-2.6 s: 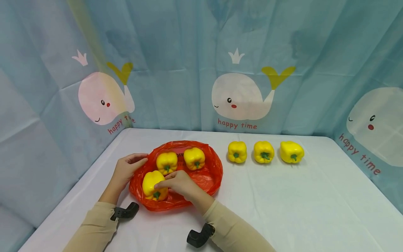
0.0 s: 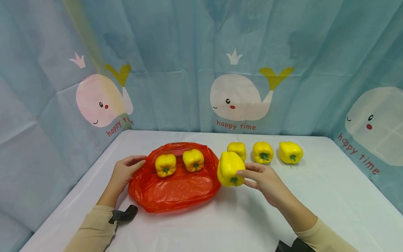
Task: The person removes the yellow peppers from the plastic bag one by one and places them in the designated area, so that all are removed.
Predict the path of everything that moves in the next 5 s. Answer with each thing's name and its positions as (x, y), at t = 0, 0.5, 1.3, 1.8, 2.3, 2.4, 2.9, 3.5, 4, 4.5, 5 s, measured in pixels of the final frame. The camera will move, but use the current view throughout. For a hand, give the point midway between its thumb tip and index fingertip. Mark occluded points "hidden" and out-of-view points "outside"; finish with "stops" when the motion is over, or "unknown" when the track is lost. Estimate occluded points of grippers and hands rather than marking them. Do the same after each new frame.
yellow bell pepper: (231, 169) (239, 175) (240, 181) stops
right hand: (236, 168) (244, 173) (244, 180) (243, 182) (244, 180) (244, 178) (232, 163) (203, 158) (190, 157) (186, 156) (184, 157)

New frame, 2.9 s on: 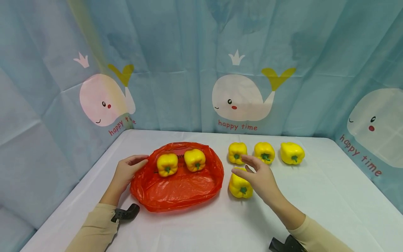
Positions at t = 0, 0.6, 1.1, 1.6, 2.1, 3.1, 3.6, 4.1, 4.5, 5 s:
yellow bell pepper: (195, 160) (195, 160) (194, 160) (193, 160) (191, 160) (196, 159) (215, 157) (237, 156) (255, 160) (269, 168)
right hand: (234, 163) (204, 157) (191, 157) (188, 156) (185, 157) (192, 157) (213, 155) (237, 156) (255, 162) (269, 169)

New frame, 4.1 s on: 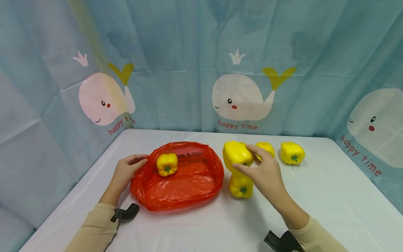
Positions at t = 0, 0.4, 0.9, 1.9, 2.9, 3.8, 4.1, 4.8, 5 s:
yellow bell pepper: (237, 156) (255, 160) (270, 168) (275, 182) stops
right hand: (237, 156) (255, 161) (269, 168) (275, 180) (274, 183) (274, 183) (274, 182) (264, 176) (249, 175)

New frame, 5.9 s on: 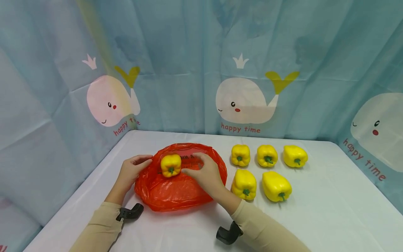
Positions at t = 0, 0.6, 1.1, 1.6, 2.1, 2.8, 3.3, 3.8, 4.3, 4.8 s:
yellow bell pepper: (171, 165) (170, 165) (171, 165) (170, 165) (172, 165) (191, 164) (214, 164) (250, 164) (274, 164) (294, 168)
right hand: (182, 162) (169, 160) (166, 161) (167, 162) (168, 161) (189, 159) (215, 160) (252, 162) (279, 162) (302, 167)

